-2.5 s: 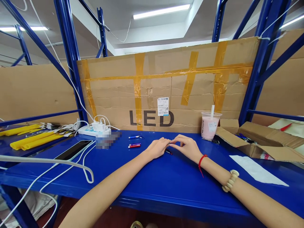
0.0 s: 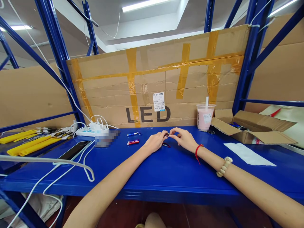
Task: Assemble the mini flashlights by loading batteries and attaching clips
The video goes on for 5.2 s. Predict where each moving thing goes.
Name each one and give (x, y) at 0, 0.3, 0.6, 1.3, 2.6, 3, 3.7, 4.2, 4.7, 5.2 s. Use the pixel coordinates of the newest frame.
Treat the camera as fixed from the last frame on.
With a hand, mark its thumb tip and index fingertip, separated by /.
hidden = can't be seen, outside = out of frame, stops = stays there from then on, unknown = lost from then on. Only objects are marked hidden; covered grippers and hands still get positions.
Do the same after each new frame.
left hand: (167, 138)/(168, 136) (167, 137)/(167, 136) (167, 137)/(166, 137) (168, 141)/(166, 138) (169, 144)/(167, 139) stops

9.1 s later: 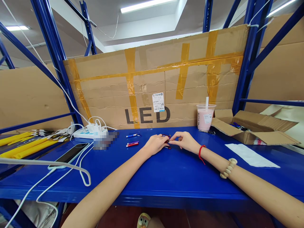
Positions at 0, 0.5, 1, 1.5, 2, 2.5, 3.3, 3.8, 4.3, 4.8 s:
left hand: (169, 145)/(168, 141) (168, 141)/(169, 139) (168, 141)/(168, 139) (168, 141)/(170, 140) (168, 141)/(172, 139) (164, 137)/(167, 136) (167, 141)/(168, 142) (168, 142)/(168, 143) (169, 141)/(171, 139) (166, 139)/(168, 138)
right hand: (169, 142)/(171, 142) (169, 140)/(171, 141) (169, 139)/(170, 141) (170, 140)/(171, 143) (169, 140)/(173, 144) (170, 137)/(170, 136) (170, 137)/(170, 141) (170, 141)/(171, 143) (169, 139)/(171, 143) (170, 137)/(171, 137)

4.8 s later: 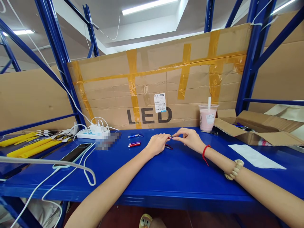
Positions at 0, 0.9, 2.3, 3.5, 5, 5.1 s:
left hand: (168, 139)/(170, 138) (170, 143)/(169, 146) (169, 139)/(171, 139) (171, 141)/(172, 139) (171, 138)/(173, 138) (171, 137)/(175, 137)
right hand: (172, 138)/(173, 138) (173, 142)/(175, 144) (171, 138)/(173, 139) (171, 138)/(173, 140) (172, 136)/(174, 145) (171, 134)/(174, 144)

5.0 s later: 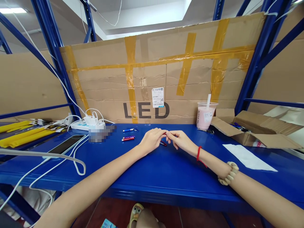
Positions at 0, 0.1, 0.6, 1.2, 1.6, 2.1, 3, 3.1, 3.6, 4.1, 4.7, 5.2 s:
red mini flashlight: (164, 134) (164, 132) (163, 133) (154, 129) (156, 132) (157, 132) (157, 131) (157, 131) (158, 131) (157, 132) (160, 133) (160, 133)
left hand: (165, 134)/(167, 134) (165, 133)/(169, 133) (161, 130)/(164, 132) (157, 129)/(158, 130) (160, 132)/(160, 132) (161, 132)/(161, 132) (160, 131)/(161, 132) (159, 129)/(161, 132) (158, 129)/(160, 132) (157, 129)/(160, 132) (160, 130)/(162, 133) (161, 131)/(162, 133)
right hand: (165, 132)/(167, 141) (165, 130)/(167, 140) (166, 131)/(166, 138) (166, 138)/(168, 131) (171, 138)/(172, 138) (173, 138)/(172, 138) (174, 135)/(169, 134) (174, 134)/(170, 133) (173, 134)/(169, 135) (173, 135)/(169, 135) stops

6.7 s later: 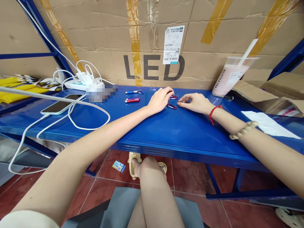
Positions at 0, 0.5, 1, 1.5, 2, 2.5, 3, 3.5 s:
right hand: (179, 104)/(179, 103) (178, 103)/(179, 103) (179, 100)/(179, 103) (180, 100)/(179, 102) (179, 100)/(179, 97) (180, 102)/(181, 97) (182, 97)/(180, 95) (188, 89)/(182, 96)

